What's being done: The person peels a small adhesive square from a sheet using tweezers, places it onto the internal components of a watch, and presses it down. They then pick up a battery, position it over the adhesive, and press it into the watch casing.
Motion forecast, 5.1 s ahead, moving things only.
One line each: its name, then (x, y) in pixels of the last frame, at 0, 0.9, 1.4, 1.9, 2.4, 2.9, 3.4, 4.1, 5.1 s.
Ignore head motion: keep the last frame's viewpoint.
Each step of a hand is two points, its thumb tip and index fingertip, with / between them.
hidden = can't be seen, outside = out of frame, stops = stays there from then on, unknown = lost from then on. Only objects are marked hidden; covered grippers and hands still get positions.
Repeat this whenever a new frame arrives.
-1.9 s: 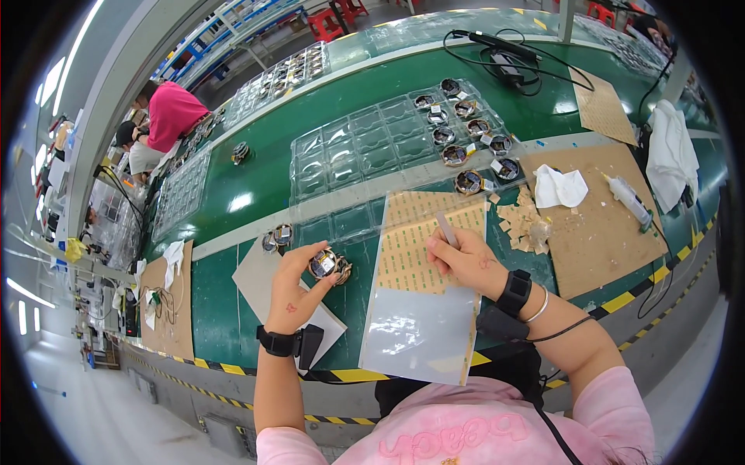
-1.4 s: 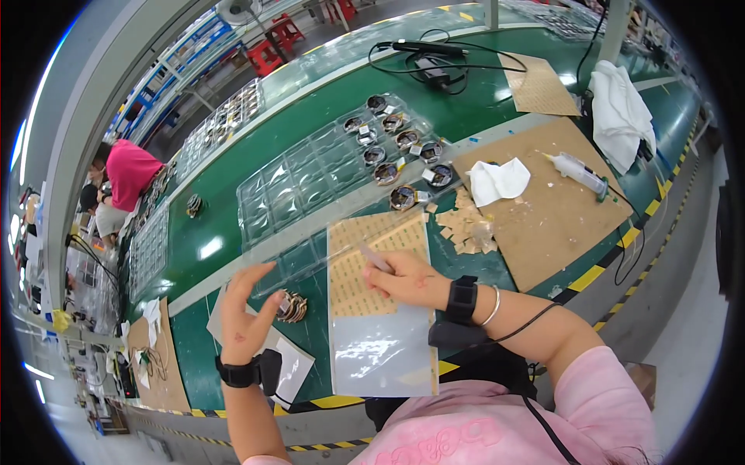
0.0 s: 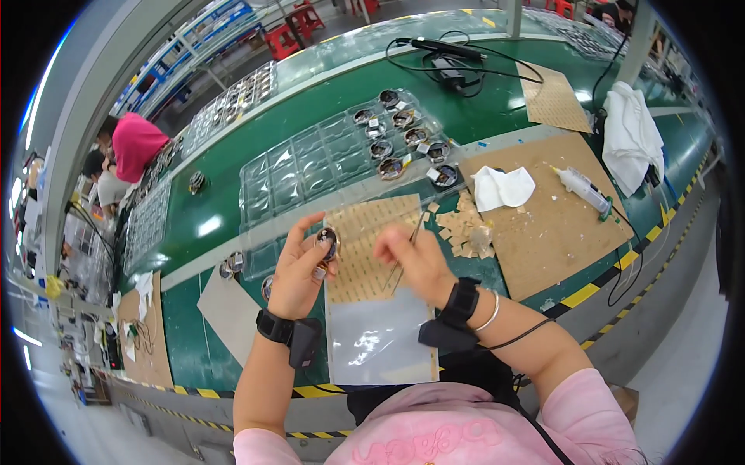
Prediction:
metal tweezers: (406, 250) (358, 243) (366, 238) (363, 231) (395, 240) (395, 246) (388, 235) (393, 241) (394, 281)
open rose-gold watch casing: (326, 244) (336, 308) (333, 294) (316, 283) (345, 275) (336, 281) (328, 273) (329, 281) (345, 284)
left hand: (326, 241)/(327, 224) (347, 313)/(340, 288) (340, 296)/(335, 278) (330, 287)/(322, 263) (357, 288)/(350, 256) (350, 298)/(346, 263) (340, 290)/(331, 255) (345, 295)/(330, 261) (363, 291)/(348, 263)
right hand: (386, 237)/(377, 258) (341, 223)/(344, 255) (352, 217)/(348, 249) (364, 200)/(360, 239) (366, 249)/(378, 243) (360, 255)/(365, 254) (355, 240)/(353, 243) (364, 252)/(353, 244) (367, 288)/(368, 277)

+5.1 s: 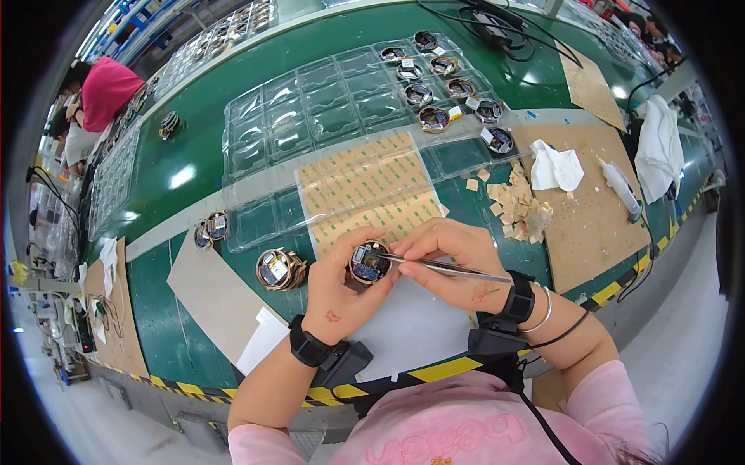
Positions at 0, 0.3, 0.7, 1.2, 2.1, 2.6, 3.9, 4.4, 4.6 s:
metal tweezers: (445, 266) (438, 282) (437, 271) (440, 269) (448, 264) stops
open rose-gold watch casing: (369, 262) (362, 273) (365, 264) (368, 268) (385, 266) stops
left hand: (394, 274)/(376, 235) (387, 278)/(371, 246) (391, 281)/(368, 240) (396, 274)/(373, 235) (408, 275)/(395, 242) stops

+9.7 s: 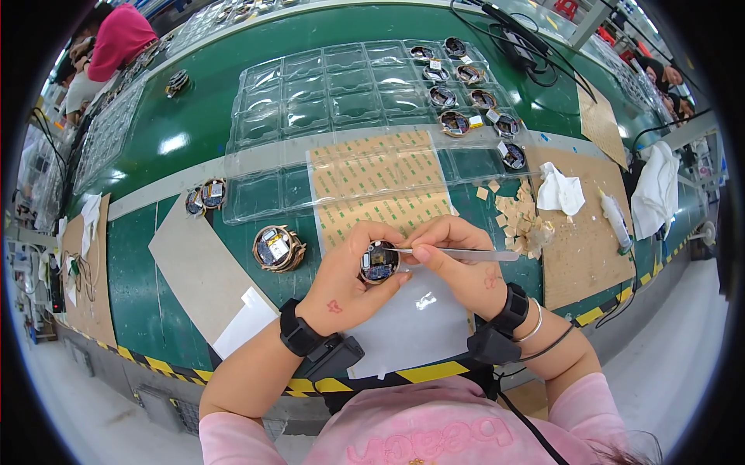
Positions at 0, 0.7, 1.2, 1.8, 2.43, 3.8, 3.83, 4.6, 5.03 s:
metal tweezers: (453, 253) (452, 252) (456, 265) (453, 250) (459, 261) (432, 311) (432, 311) (445, 313) (450, 314)
open rose-gold watch casing: (378, 262) (378, 264) (376, 261) (379, 267) (371, 256) (388, 278) stops
left hand: (405, 279)/(395, 239) (400, 278)/(395, 242) (402, 276)/(394, 240) (403, 285)/(398, 247) (399, 279)/(391, 240) (404, 295)/(406, 253) (404, 295)/(407, 254) (401, 301)/(410, 262) (404, 301)/(415, 259)
right hand: (418, 251)/(418, 245) (415, 255)/(417, 253) (416, 266)/(416, 257) (416, 258)/(419, 256) (424, 264)/(424, 259) (406, 273)/(408, 269) (407, 273)/(408, 270) (407, 282)/(411, 281) (411, 285)/(414, 283)

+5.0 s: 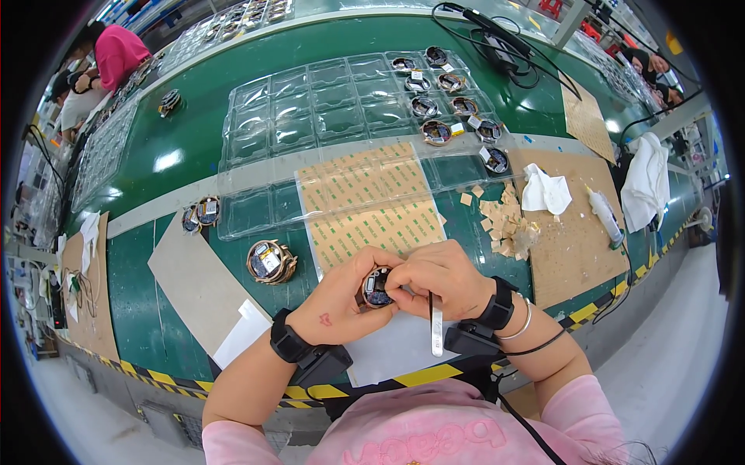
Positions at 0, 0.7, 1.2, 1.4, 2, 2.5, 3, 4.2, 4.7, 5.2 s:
metal tweezers: (435, 317) (447, 303) (459, 302) (426, 313) (382, 308) (379, 303) (381, 308) (422, 262) (532, 245) (540, 239)
open rose-gold watch casing: (377, 287) (389, 286) (401, 284) (373, 289) (340, 283) (342, 283) (348, 283) (348, 266) (359, 267) (359, 265)
left hand: (391, 308)/(398, 266) (402, 307)/(406, 267) (409, 308)/(412, 263) (393, 313)/(393, 267) (356, 294)/(355, 272) (357, 293)/(355, 272) (359, 301)/(363, 270) (368, 285)/(362, 244) (377, 288)/(376, 249) (377, 289)/(375, 248)
right hand: (396, 291)/(398, 289) (408, 286)/(413, 286) (415, 287)/(418, 284) (394, 310)/(390, 295) (376, 293)/(379, 285) (378, 292)/(380, 281) (380, 291)/(372, 279) (418, 244)/(426, 236) (519, 236)/(531, 235) (532, 232)/(537, 230)

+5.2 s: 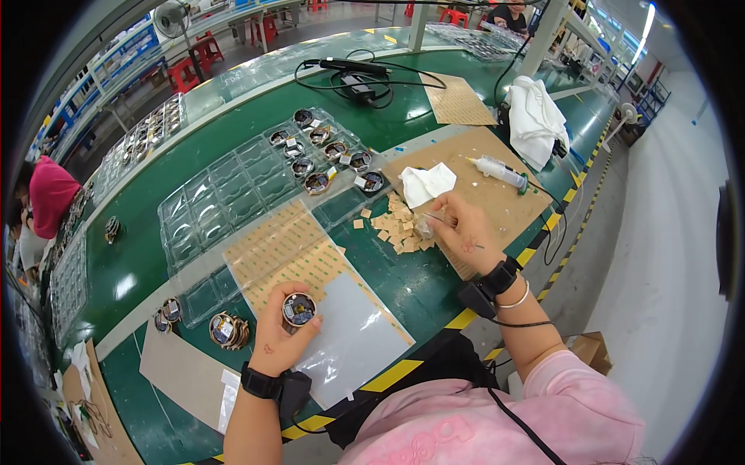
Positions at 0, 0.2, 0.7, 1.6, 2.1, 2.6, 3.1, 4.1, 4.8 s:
metal tweezers: (442, 223) (447, 222) (440, 232) (373, 228) (351, 265) (363, 249) (363, 256) (365, 259) (350, 259)
open rose-gold watch casing: (298, 308) (301, 307) (297, 311) (283, 289) (285, 298) (290, 295) (291, 295) (282, 291) (296, 294)
small tan adhesive square: hidden hidden hidden hidden hidden (318, 293) (318, 293) (321, 298) (303, 292)
left hand: (320, 321)/(305, 291) (322, 323)/(308, 292) (316, 322)/(302, 293) (304, 302)/(288, 268) (308, 307)/(281, 274) (314, 304)/(289, 269) (313, 304)/(292, 272) (302, 297)/(275, 269) (312, 308)/(297, 272)
right hand: (432, 221)/(436, 218) (432, 221)/(434, 215) (427, 226)/(428, 221) (339, 249)/(343, 238) (327, 280)/(329, 276) (336, 257)/(341, 261) (335, 274)/(343, 274) (341, 283)/(345, 278) (329, 270)/(332, 270)

